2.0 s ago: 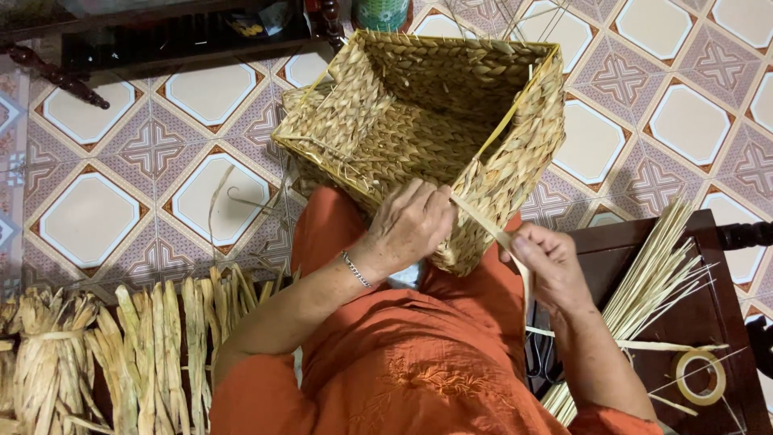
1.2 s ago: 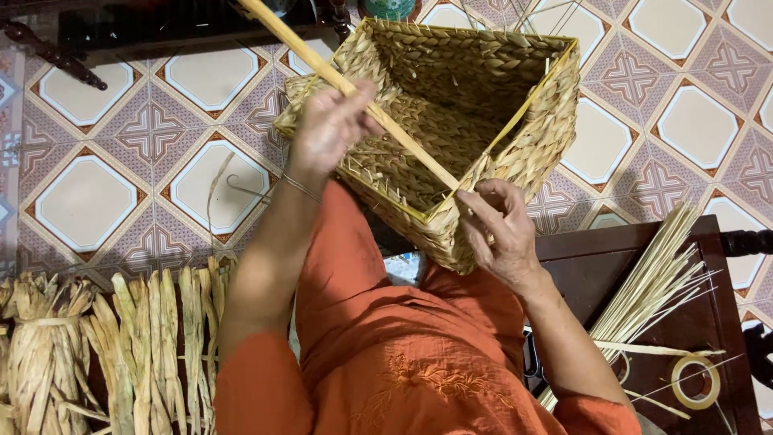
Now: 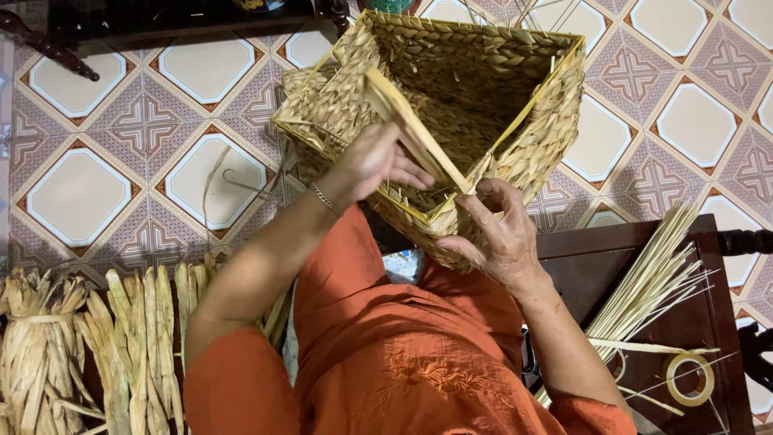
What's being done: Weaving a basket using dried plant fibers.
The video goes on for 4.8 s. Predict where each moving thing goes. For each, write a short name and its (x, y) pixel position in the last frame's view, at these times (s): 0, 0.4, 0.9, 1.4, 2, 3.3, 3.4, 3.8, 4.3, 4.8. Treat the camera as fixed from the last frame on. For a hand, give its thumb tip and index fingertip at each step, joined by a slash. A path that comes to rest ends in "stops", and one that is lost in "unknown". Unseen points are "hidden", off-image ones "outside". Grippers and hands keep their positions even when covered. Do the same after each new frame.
flat dried fiber strip: (396, 106) (408, 105) (404, 123) (411, 129) (491, 268) (495, 278) (483, 289) (412, 195) (346, 120) (371, 115)
left hand: (401, 121)/(417, 127) (442, 181)/(440, 162) (444, 179)/(449, 166) (446, 183)/(451, 178) (454, 192)/(459, 186) (455, 224)/(468, 181) (453, 224)/(466, 189) (409, 153)/(426, 146) (305, 82)/(256, 57) (332, 85)/(341, 82)
right hand: (439, 246)/(462, 196) (439, 245)/(468, 196) (460, 203)/(472, 192) (469, 203)/(472, 206) (539, 368)/(538, 364) (494, 277)/(492, 287) (485, 290)/(481, 294) (455, 225)/(464, 202) (436, 252)/(450, 207) (441, 241)/(455, 211)

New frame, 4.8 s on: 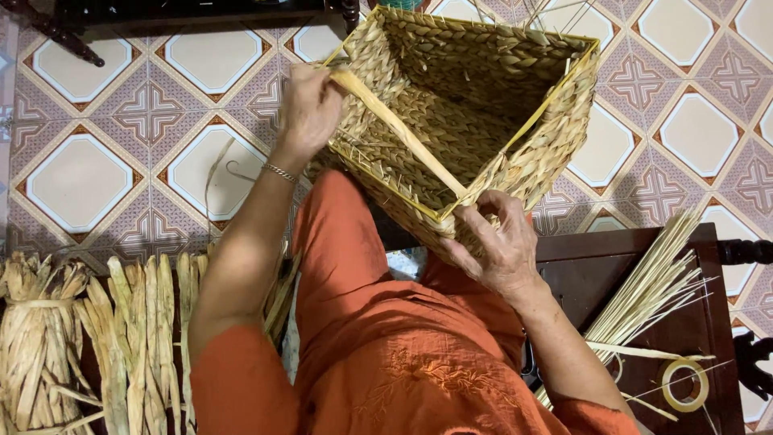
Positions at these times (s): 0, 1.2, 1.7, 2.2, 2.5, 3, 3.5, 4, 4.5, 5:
flat dried fiber strip: (380, 111) (414, 150) (409, 144) (423, 156) (483, 258) (490, 286) (485, 273) (473, 262) (447, 289) (395, 145)
left hand: (343, 79)/(352, 78) (449, 203)/(446, 189) (450, 201)/(456, 188) (450, 201)/(456, 193) (454, 211)/(458, 196) (456, 217)/(459, 202) (461, 199)/(457, 202) (454, 212)/(455, 206) (458, 225)/(457, 197) (387, 122)/(399, 126)
right hand: (447, 239)/(463, 209) (449, 238)/(464, 206) (462, 214)/(470, 204) (479, 224)/(478, 233) (542, 325)/(539, 327) (533, 381)/(530, 380) (476, 259)/(481, 274) (471, 270)/(481, 288) (456, 313)/(451, 306) (446, 244)/(459, 210)

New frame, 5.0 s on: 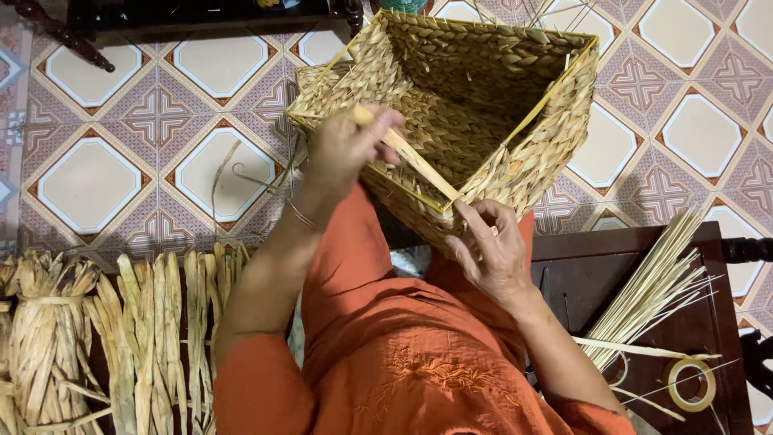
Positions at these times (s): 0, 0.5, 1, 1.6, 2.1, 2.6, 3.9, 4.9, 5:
flat dried fiber strip: (396, 143) (372, 111) (411, 127) (428, 144) (424, 157) (479, 246) (463, 278) (404, 143) (422, 142)
left hand: (388, 119)/(400, 124) (341, 80)/(310, 25) (393, 96)/(408, 117) (452, 192)/(446, 175) (447, 205)/(450, 187) (445, 198)/(448, 188) (452, 247)/(459, 217) (432, 156)/(434, 156) (450, 155)/(453, 159)
right hand: (448, 241)/(460, 206) (448, 233)/(458, 205) (452, 231)/(462, 203) (448, 234)/(463, 203) (460, 214)/(463, 216) (544, 297)/(531, 300) (464, 299)/(461, 296) (487, 239)/(551, 201) (502, 235)/(556, 203)

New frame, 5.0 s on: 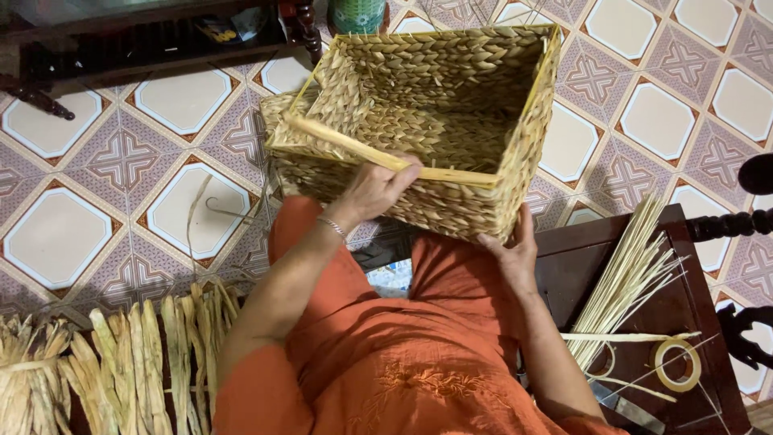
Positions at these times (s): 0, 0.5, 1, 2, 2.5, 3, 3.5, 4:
woven rectangular basket: (419, 130) (430, 136) (413, 151) (441, 169) (435, 166) (443, 160) (432, 161) (434, 161)
flat dried fiber strip: (386, 161) (460, 178) (461, 150) (484, 95) (553, 118) (543, 112) (526, 112) (531, 112)
left hand: (414, 169)/(419, 172) (487, 181)/(473, 203) (481, 152)/(487, 155) (448, 78)/(473, 34) (543, 139)/(545, 141) (543, 170)/(539, 149) (536, 170)/(536, 150) (540, 166)/(547, 154)
right hand: (479, 239)/(526, 201) (526, 232)/(546, 204) (530, 216)/(542, 189) (553, 181)/(558, 171) (554, 181)/(558, 175) (554, 179)/(571, 181) (550, 181)/(564, 179) (548, 181)/(565, 175)

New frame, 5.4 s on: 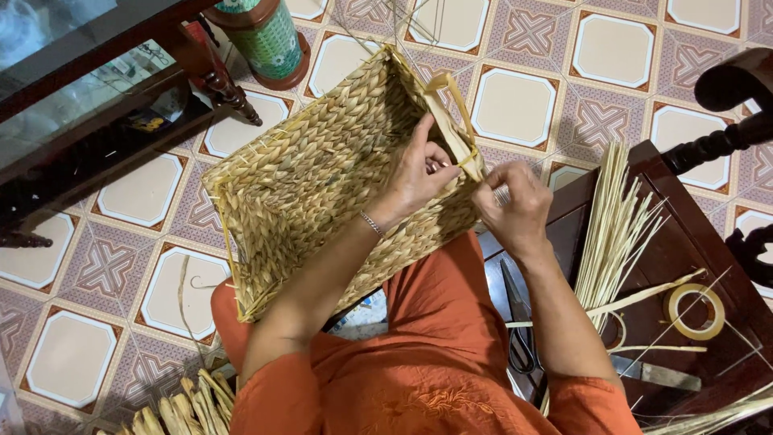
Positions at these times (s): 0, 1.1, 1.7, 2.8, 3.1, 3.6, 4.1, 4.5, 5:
flat dried fiber strip: (449, 118) (481, 207) (525, 215) (414, 91) (419, 90) (453, 117) (461, 110) (461, 134) (462, 224)
left hand: (455, 168)/(427, 110) (459, 170)/(456, 160) (472, 175)/(487, 154) (401, 62)/(392, 28) (378, 68)/(379, 61) (456, 159)/(458, 138) (458, 164)/(460, 145) (457, 171)/(455, 137) (460, 173)/(468, 155)
right hand: (493, 181)/(493, 185) (482, 206)/(479, 214) (524, 192)/(517, 196) (465, 170)/(471, 155) (467, 168)/(478, 153) (470, 171)/(487, 170) (465, 174)/(476, 163) (475, 189)/(480, 194) (472, 300)/(469, 302)

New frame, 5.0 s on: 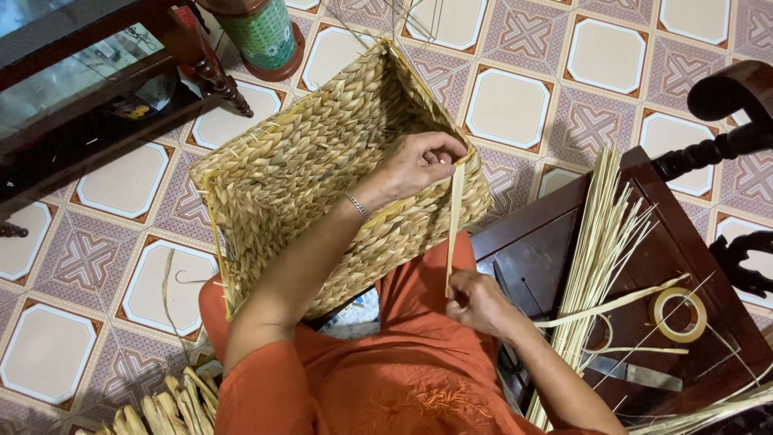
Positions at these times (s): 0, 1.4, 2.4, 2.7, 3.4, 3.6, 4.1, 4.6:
flat dried fiber strip: (454, 224) (396, 123) (425, 140) (428, 153) (430, 156) (433, 157) (444, 203) (435, 231)
left hand: (455, 173)/(464, 155) (418, 133)/(417, 123) (416, 129)/(424, 137) (437, 166)/(438, 153) (438, 170)/(452, 149) (443, 174)/(453, 150) (442, 166)/(447, 152) (446, 176)/(445, 175)
right hand: (461, 299)/(458, 301) (456, 179)/(475, 141) (450, 183)/(474, 143) (449, 184)/(476, 144) (447, 183)/(483, 162) (443, 186)/(458, 182) (441, 244)/(449, 250) (430, 289)/(440, 286)

